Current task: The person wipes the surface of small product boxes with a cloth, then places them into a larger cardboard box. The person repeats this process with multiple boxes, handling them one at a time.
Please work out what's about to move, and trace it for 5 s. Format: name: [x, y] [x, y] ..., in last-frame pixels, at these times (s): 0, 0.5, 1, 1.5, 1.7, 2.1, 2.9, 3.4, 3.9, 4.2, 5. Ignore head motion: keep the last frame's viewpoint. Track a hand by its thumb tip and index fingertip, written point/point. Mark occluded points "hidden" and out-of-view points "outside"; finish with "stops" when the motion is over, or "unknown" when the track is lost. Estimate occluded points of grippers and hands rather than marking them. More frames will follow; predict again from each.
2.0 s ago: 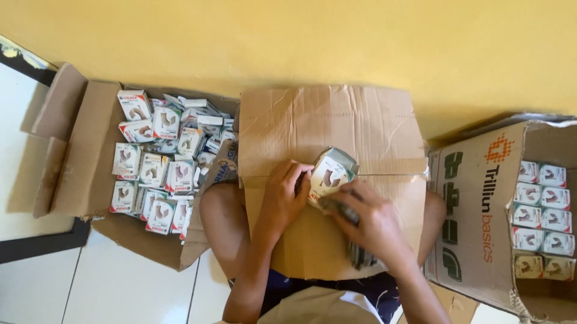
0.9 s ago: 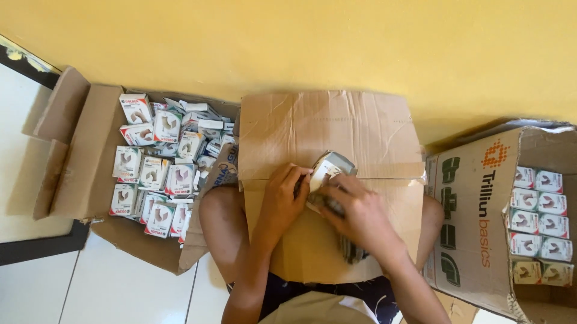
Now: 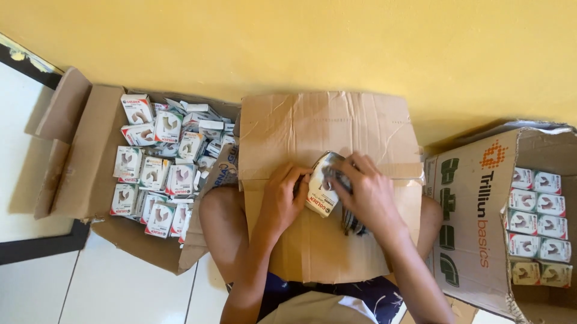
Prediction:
dark striped cloth: [345, 198] [343, 219] [350, 222] [359, 210] [345, 220] [341, 233] [333, 212] [344, 194] [335, 230] [350, 214] [345, 233]
right hand: [331, 182]/[332, 175] [324, 213]/[322, 202] [330, 213]/[329, 203] [344, 191]/[350, 182] [326, 210]/[329, 197] [321, 223]/[322, 211] [316, 204]/[317, 193] [331, 181]/[336, 171] [315, 221]/[317, 207] [334, 203]/[336, 193] [322, 216]/[327, 208]

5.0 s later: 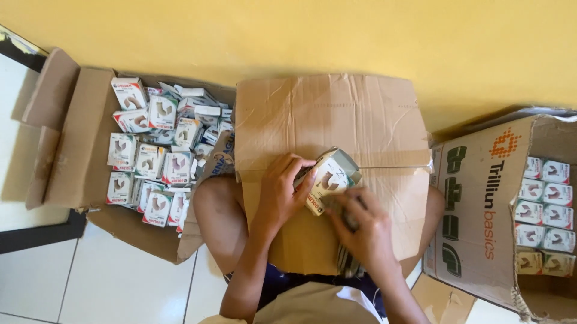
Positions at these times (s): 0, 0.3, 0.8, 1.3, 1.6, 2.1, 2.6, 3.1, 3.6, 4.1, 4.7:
dark striped cloth: [347, 225] [358, 209] [334, 224] [339, 193] [344, 188] [344, 221] [349, 216] [352, 214] [331, 232] [343, 222] [336, 229]
left hand: [315, 171]/[314, 166] [316, 171]/[314, 166] [310, 169]/[312, 165] [305, 168]/[314, 164] [303, 168]/[314, 164] [307, 170]/[313, 164] [308, 170]/[311, 166] [310, 170]/[313, 167] stops
right hand: [323, 207]/[329, 199] [344, 192]/[352, 186] [316, 211]/[320, 197] [325, 176]/[335, 170] [329, 174]/[335, 168] [328, 209]/[327, 195] [333, 199]/[339, 187] [340, 197]/[347, 192] [314, 216]/[319, 203] [327, 207]/[334, 193] [318, 213]/[326, 201]

